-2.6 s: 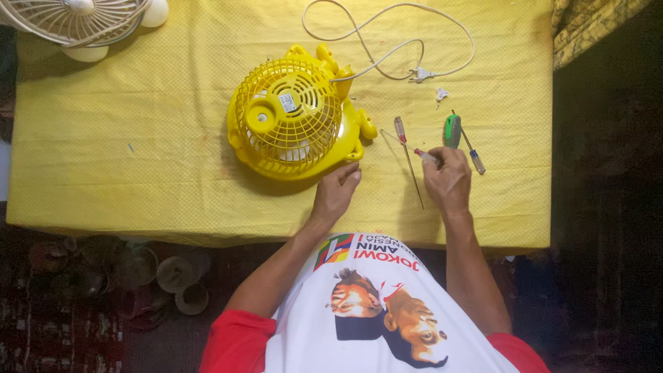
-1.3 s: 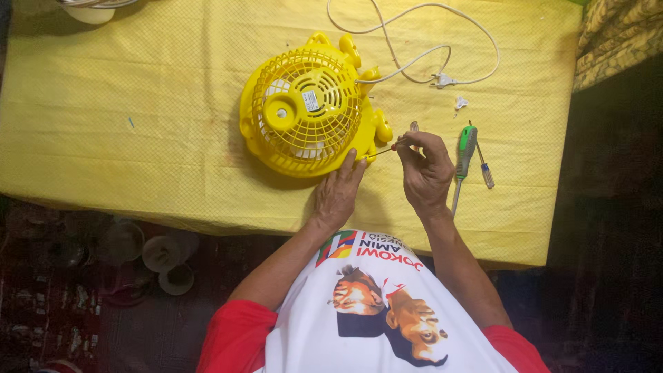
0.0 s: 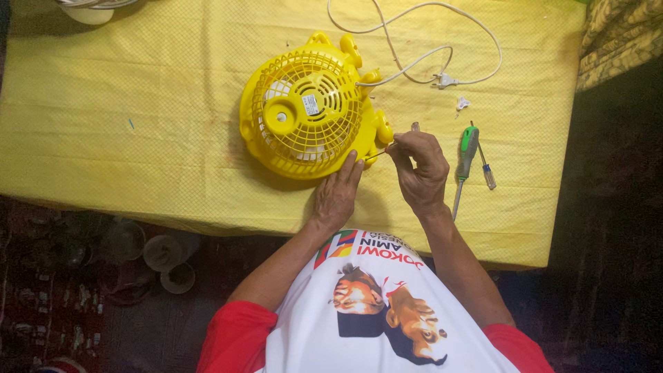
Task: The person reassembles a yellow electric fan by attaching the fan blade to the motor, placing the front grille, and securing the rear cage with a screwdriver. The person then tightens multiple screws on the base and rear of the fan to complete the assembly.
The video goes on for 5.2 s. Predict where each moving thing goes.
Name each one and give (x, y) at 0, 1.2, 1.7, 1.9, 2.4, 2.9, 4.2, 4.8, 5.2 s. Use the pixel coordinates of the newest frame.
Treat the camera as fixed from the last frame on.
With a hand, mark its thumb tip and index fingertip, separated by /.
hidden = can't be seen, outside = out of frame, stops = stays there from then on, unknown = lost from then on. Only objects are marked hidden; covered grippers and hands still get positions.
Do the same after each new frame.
small dark-handled screwdriver: (391, 149) (386, 150) (385, 148) (385, 148) (383, 148) (384, 149) (418, 162) (411, 147) (414, 158)
left hand: (346, 189)/(357, 161) (347, 189)/(357, 160) (347, 189)/(357, 160) (347, 189)/(357, 160) (348, 188)/(357, 160) (348, 188)/(357, 160) (349, 180)/(360, 160) (332, 180)/(340, 166) (330, 177)/(332, 164)
right hand: (389, 150)/(397, 137) (382, 155)/(383, 129) (383, 153)/(383, 129) (383, 147)/(383, 129) (379, 152)/(379, 126) (381, 153)/(381, 127) (426, 138)/(428, 124) (402, 140)/(406, 127) (410, 127)/(405, 121)

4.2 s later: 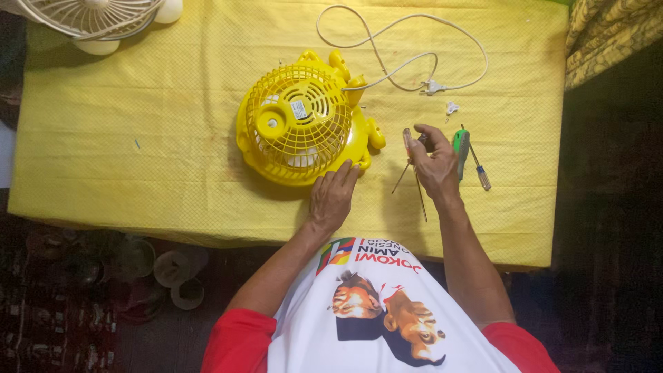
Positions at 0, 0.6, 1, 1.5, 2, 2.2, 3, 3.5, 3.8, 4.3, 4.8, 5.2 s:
small dark-handled screwdriver: (409, 165) (403, 150) (407, 162) hidden hidden hidden hidden hidden hidden (412, 160) (416, 154) (406, 153)
left hand: (344, 186)/(353, 166) (327, 187)/(333, 174) (324, 184)/(326, 171) (376, 184)/(370, 160) (380, 178)/(370, 157) (378, 180)/(370, 159) (372, 186)/(369, 161) (369, 186)/(366, 163) (370, 187)/(366, 164) (371, 187)/(367, 163) (379, 183)/(373, 158) (378, 182)/(371, 160)
right hand: (414, 140)/(416, 128) (393, 145)/(397, 132) (401, 132)/(395, 126) (386, 120)/(388, 112) (379, 114)/(379, 108) (378, 114)/(381, 111) (386, 161)/(387, 157) (377, 166)/(383, 157) (376, 166)/(382, 157) (394, 159)/(398, 143) (409, 152)/(419, 131) (402, 155)/(413, 134)

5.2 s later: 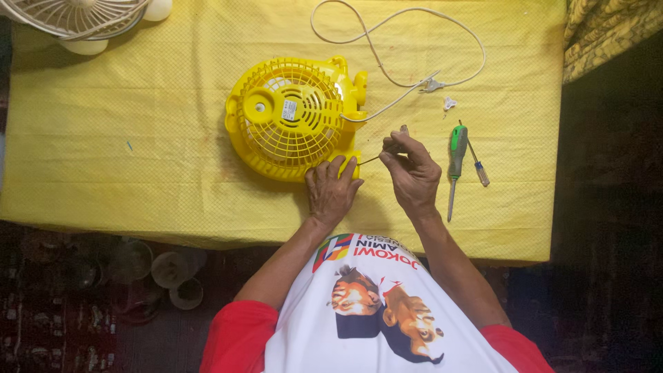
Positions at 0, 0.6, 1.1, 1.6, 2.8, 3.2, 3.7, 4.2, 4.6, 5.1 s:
small dark-handled screwdriver: (385, 154) (383, 155) (379, 155) (374, 157) (371, 161) (373, 158) stops
right hand: (382, 157)/(392, 135) (379, 158)/(388, 136) (378, 159)/(378, 137) (372, 161)/(368, 140) (365, 164)/(365, 140) (370, 160)/(370, 140) (371, 164)/(364, 141) (366, 161)/(368, 132) (367, 163)/(368, 132) (371, 159)/(372, 143)

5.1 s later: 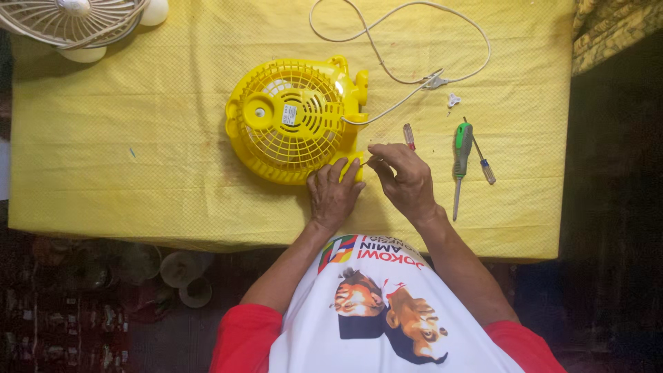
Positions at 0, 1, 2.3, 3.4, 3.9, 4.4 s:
small dark-handled screwdriver: (375, 160) (429, 152) (524, 133) (471, 141) (441, 150) (456, 139)
left hand: (363, 187)/(356, 162) (369, 187)/(360, 161) (449, 111)/(452, 93) (445, 135)/(433, 119) (422, 153)/(421, 131) (389, 121)/(389, 109)
right hand: (372, 162)/(373, 147) (430, 146)/(447, 133) (518, 129)/(531, 124) (460, 139)/(462, 136) (432, 147)/(435, 145) (444, 136)/(445, 132)

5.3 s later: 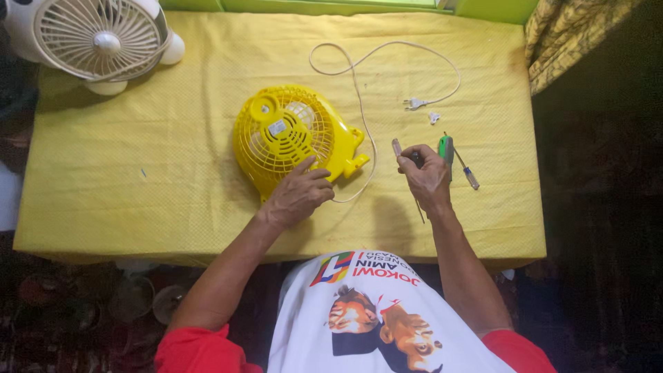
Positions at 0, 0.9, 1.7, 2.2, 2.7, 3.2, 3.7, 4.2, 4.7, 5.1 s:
small dark-handled screwdriver: (415, 162) (362, 177) (360, 176) (359, 178) (359, 179) (359, 179) (370, 175) (358, 174) (378, 151) (366, 165)
left hand: (323, 199)/(327, 200) (309, 190)/(320, 176) (340, 211)/(345, 188) (330, 210)/(332, 184) (329, 213)/(333, 185) (330, 213)/(333, 186) (331, 211)/(333, 186) (329, 212)/(333, 187) (335, 211)/(333, 188) (344, 201)/(337, 180)
right hand: (399, 159)/(402, 159) (350, 179)/(352, 173) (349, 179)/(349, 173) (348, 180)/(347, 173) (346, 180)/(346, 174) (346, 181)/(347, 173) (354, 176)/(356, 165) (344, 176)/(350, 172) (368, 157)/(368, 144) (365, 165)/(367, 149)

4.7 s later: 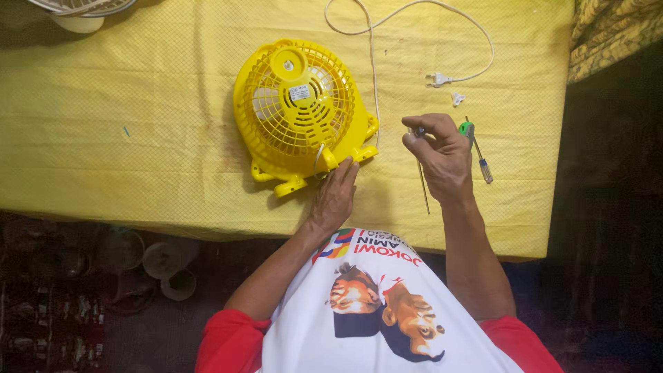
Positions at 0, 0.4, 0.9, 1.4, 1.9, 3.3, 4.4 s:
small dark-handled screwdriver: (417, 134) (400, 147) (393, 150) (393, 151) (392, 155) (384, 154) (385, 154)
left hand: (353, 189)/(354, 164) (364, 180)/(360, 156) stops
right hand: (406, 138)/(408, 124) (399, 147)/(404, 129) (391, 150)/(392, 136) (386, 155)/(392, 137) (386, 160)/(387, 141) (381, 156)/(381, 135) (382, 159)/(383, 136)

